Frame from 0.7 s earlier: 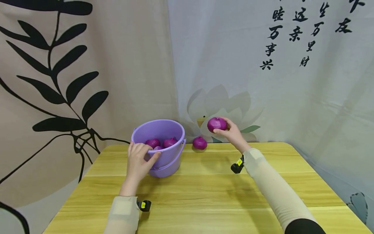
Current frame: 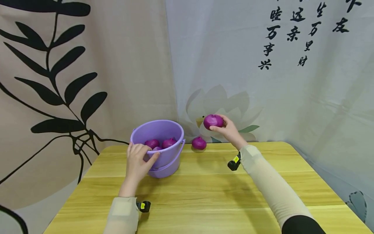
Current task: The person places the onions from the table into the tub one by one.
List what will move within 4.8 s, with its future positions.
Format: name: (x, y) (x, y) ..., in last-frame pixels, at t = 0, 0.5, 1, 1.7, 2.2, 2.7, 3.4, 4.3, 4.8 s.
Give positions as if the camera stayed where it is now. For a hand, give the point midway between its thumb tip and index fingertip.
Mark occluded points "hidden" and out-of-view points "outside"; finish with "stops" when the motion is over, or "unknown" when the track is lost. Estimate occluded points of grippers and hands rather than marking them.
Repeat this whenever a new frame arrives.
purple onion: (213, 122) (211, 120) (207, 118) (201, 115) (197, 115) (195, 116) (186, 117) (181, 119) (176, 121)
right hand: (209, 121) (207, 119) (203, 117) (198, 114) (194, 114) (191, 115) (182, 116) (177, 118) (172, 120)

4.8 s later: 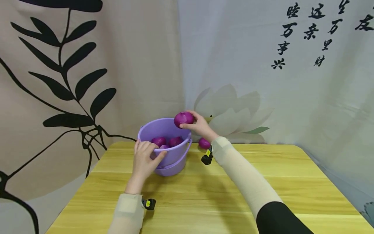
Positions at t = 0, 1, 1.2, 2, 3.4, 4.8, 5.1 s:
purple onion: (183, 120) (175, 124) (173, 125) (170, 133) stops
right hand: (179, 119) (169, 123) (168, 124) (169, 125) (206, 131) (202, 141) (203, 141)

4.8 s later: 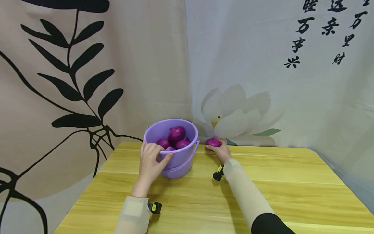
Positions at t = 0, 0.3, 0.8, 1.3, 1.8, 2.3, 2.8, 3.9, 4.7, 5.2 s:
purple onion: (213, 144) (213, 144) (215, 146) (220, 150) (224, 153) (230, 153) (231, 152) (239, 147) (238, 144) (239, 142)
right hand: (209, 143) (210, 143) (211, 145) (215, 147) (218, 151) (224, 151) (225, 149) (233, 145) (232, 142) (233, 140)

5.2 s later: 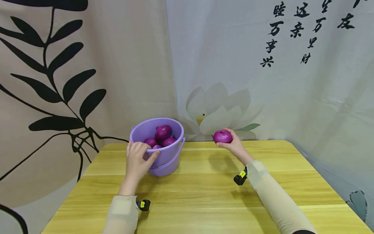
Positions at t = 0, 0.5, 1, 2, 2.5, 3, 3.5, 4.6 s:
purple onion: (223, 137) (224, 136) (224, 135) (222, 132) (221, 129) (220, 128) (219, 126) (217, 122)
right hand: (217, 136) (218, 134) (218, 134) (216, 130) (216, 128) (214, 126) (214, 124) (211, 120)

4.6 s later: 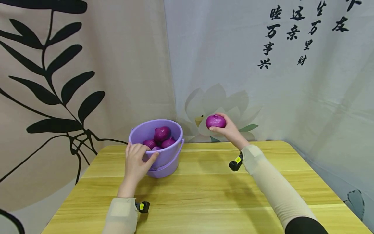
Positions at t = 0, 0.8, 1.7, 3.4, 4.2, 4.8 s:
purple onion: (216, 123) (213, 119) (209, 118) (199, 119) (194, 120) (188, 122)
right hand: (210, 121) (207, 118) (203, 116) (193, 117) (188, 119) (182, 120)

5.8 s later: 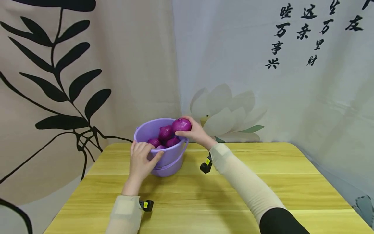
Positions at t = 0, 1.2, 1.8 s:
purple onion: (182, 127) (175, 138) (174, 138)
right hand: (175, 125) (166, 133) (166, 131)

